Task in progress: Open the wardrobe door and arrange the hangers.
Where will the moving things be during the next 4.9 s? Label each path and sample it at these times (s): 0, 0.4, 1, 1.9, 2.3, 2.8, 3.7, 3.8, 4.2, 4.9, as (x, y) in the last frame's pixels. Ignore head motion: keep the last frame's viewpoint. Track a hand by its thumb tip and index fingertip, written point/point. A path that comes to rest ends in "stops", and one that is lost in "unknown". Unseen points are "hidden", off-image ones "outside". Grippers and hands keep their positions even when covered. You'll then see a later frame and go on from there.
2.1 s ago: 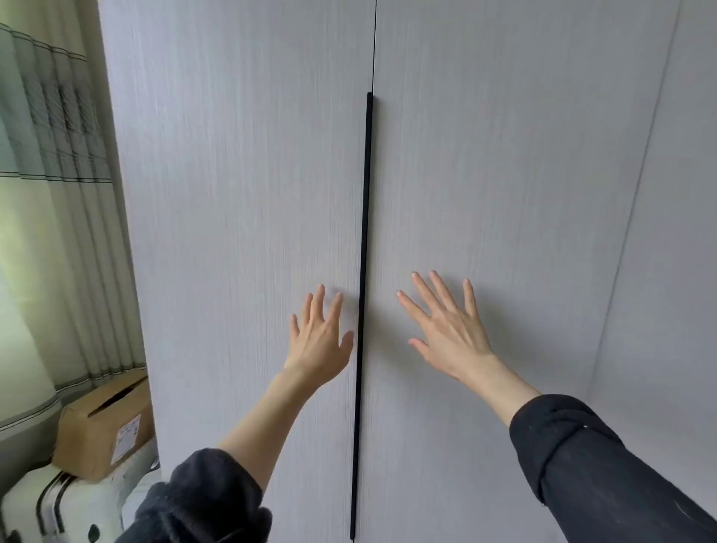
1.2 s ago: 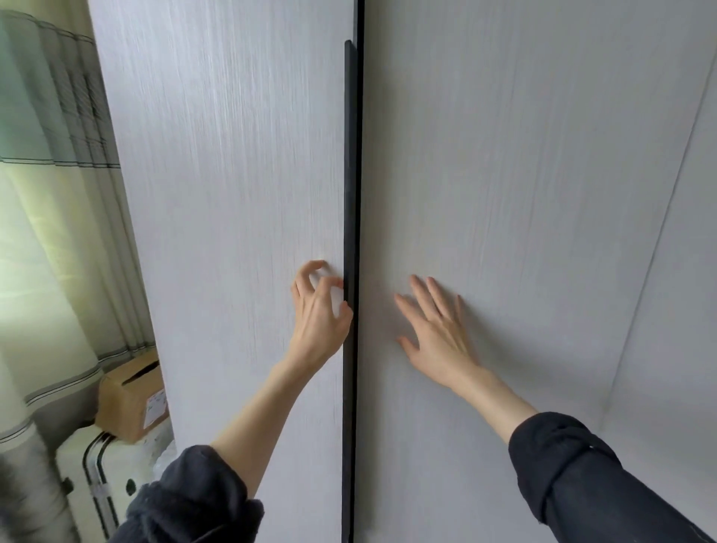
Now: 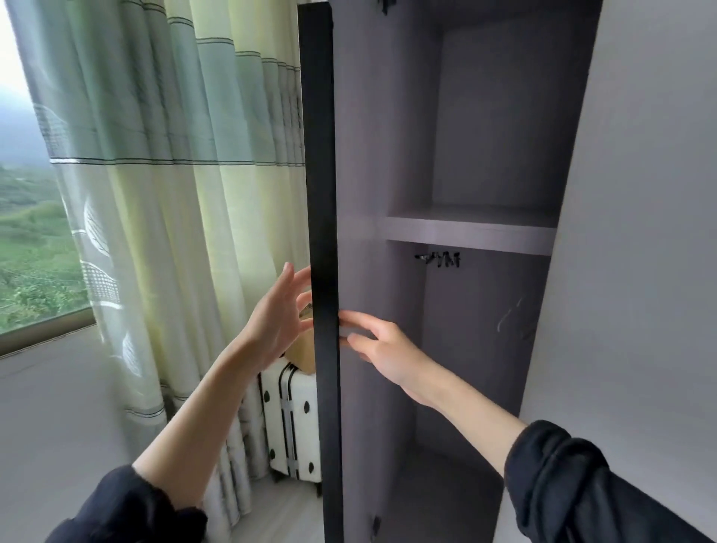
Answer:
wardrobe door with black handle: (342, 274) (324, 280) (351, 384) stops
plain wardrobe door: (639, 269) (639, 269) (639, 269) outside outside outside outside stops
bunch of colored hangers: hidden hidden hidden (639, 313) (639, 313) (639, 313) (639, 313) (639, 313) (635, 319) (530, 301)
white wire hanger: (511, 316) (511, 316) (511, 316) (511, 316) (511, 316) (511, 316) (511, 316) (511, 316) (526, 307) (509, 294)
white wire hanger: hidden hidden hidden hidden (698, 328) (698, 328) (698, 328) (698, 328) (681, 322) (544, 300)
left hand: (295, 264)/(335, 264) (229, 293)/(247, 290) (507, 286)/(502, 275) (602, 335)/(661, 306) outside outside (585, 363)/(589, 356) (554, 343)/(550, 330) (529, 322)/(506, 309) (497, 329)/(502, 324)
right hand: (350, 334)/(335, 308) (312, 332)/(301, 315) (580, 326)/(577, 289) (669, 394)/(665, 347) outside outside outside (697, 374)/(703, 366) (668, 350)/(701, 354) (531, 334)/(527, 331)

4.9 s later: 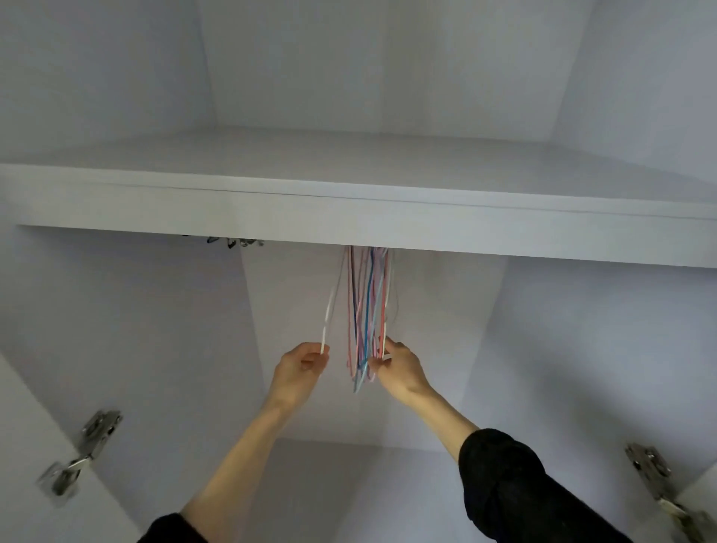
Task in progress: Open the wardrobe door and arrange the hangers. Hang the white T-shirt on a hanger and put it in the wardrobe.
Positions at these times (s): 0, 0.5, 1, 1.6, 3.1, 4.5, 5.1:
bunch of colored hangers: (367, 308) (328, 305) (338, 300) stops
white wire hanger: (332, 305) (283, 327) stops
white wire hanger: (388, 305) (351, 303) (362, 300) stops
left hand: (324, 358)/(329, 352) (294, 375)/(295, 357) (423, 501)/(439, 495) unknown
right hand: (373, 357)/(369, 347) (340, 355)/(343, 339) (506, 534)/(505, 504) unknown

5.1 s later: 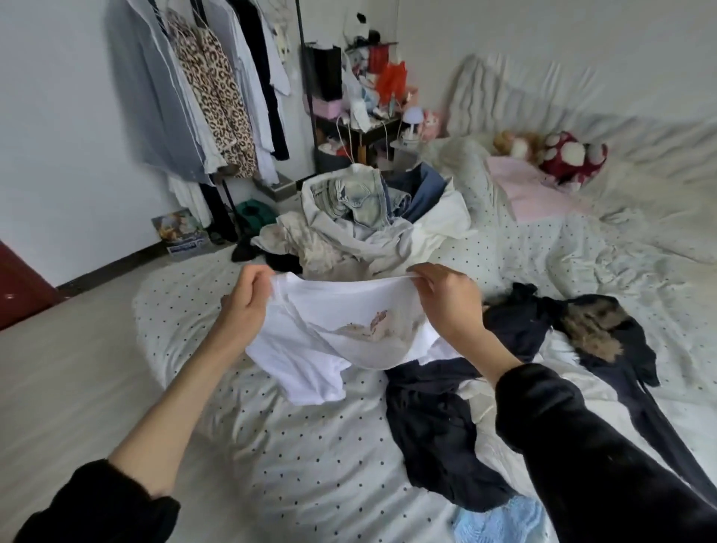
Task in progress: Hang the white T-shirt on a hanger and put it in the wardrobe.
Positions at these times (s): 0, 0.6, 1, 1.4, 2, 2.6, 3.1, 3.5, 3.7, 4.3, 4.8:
left hand: (270, 271)/(276, 274) outside unknown
right hand: (421, 274)/(411, 265) outside outside unknown

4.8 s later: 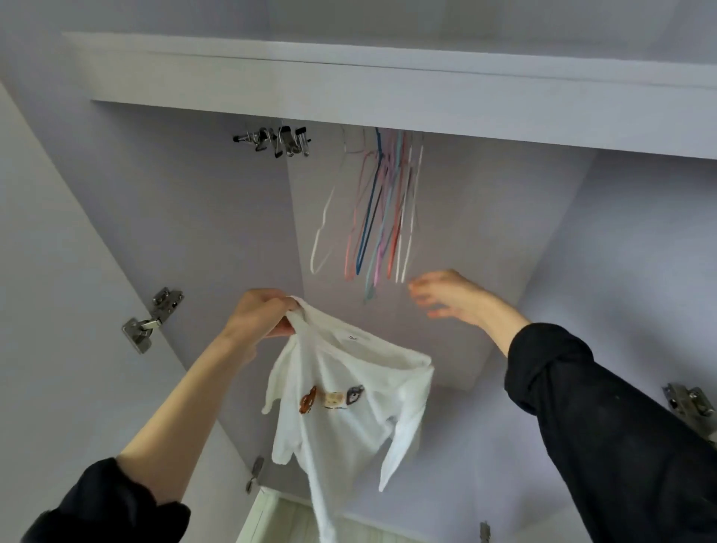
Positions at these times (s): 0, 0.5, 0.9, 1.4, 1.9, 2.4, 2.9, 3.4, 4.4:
white wire hanger: (412, 213) (407, 212) (451, 216) (509, 269) (497, 378) (500, 332) (425, 357) (433, 328) (379, 347)
white T-shirt with bear print: (342, 403) (280, 394) (320, 395) (361, 411) (370, 452) (383, 453) (393, 438) (387, 425) (349, 421)
left hand: (291, 309)/(303, 309) (283, 301)/(295, 297) (294, 310)/(307, 306) (347, 336)/(358, 331) (365, 363)/(371, 364) (376, 356)/(382, 364) (376, 328)/(382, 335) (335, 317)/(340, 326) (295, 324)/(297, 326)
right hand: (408, 285)/(407, 285) (395, 231)/(391, 227) (452, 243)/(439, 216) (502, 309)/(510, 342) (533, 359)/(512, 383) (530, 354)/(546, 401) (461, 368)/(490, 404) (475, 328)/(501, 363) (413, 327)/(440, 355)

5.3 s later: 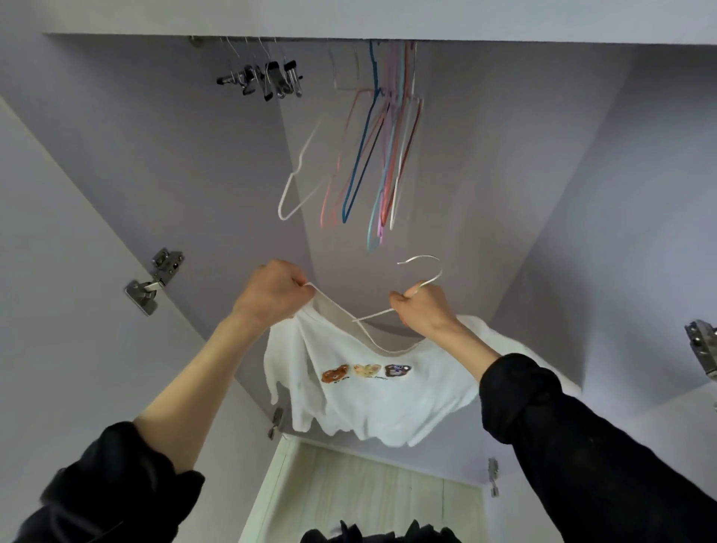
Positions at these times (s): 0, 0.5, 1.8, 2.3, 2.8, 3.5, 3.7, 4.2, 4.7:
white wire hanger: (387, 319) (411, 302) (371, 273) (386, 274) (424, 301) (563, 238) (623, 187) (653, 129) (683, 139)
white T-shirt with bear print: (370, 375) (390, 377) (369, 354) (376, 359) (428, 372) (550, 374) (564, 326) (574, 249) (608, 268)
left hand: (303, 288)/(301, 296) (344, 308)/(348, 307) (295, 287)/(306, 287) (311, 282)/(322, 282) (363, 315)/(357, 321) (451, 246)/(477, 228) (506, 165)/(573, 108) (490, 130)/(617, 16) (490, 131)/(606, 18)
right hand: (395, 291)/(409, 317) (394, 260)/(417, 293) (496, 295)/(504, 309) (490, 302)/(500, 264) (522, 312)/(530, 310) (630, 301)/(644, 314) (656, 258)/(655, 269) (667, 189)/(667, 197) (673, 203)/(679, 217)

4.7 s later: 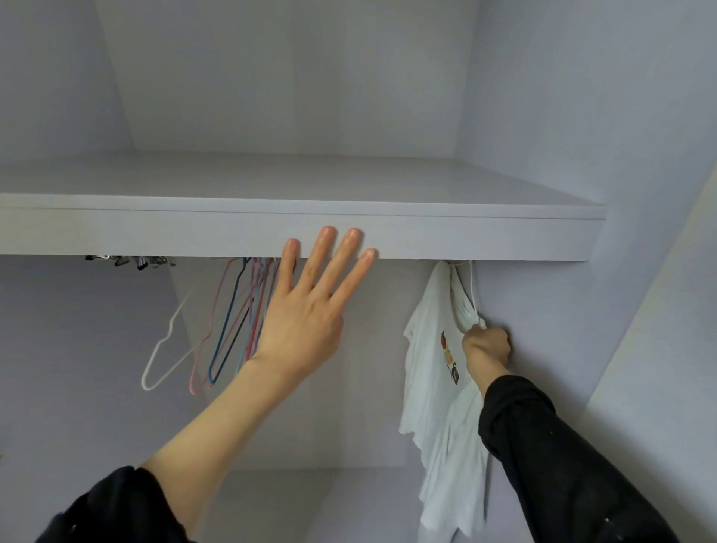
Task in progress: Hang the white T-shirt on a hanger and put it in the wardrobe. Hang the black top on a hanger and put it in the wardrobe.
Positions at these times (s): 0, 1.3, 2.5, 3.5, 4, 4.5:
white T-shirt with bear print: (448, 392) outside stops

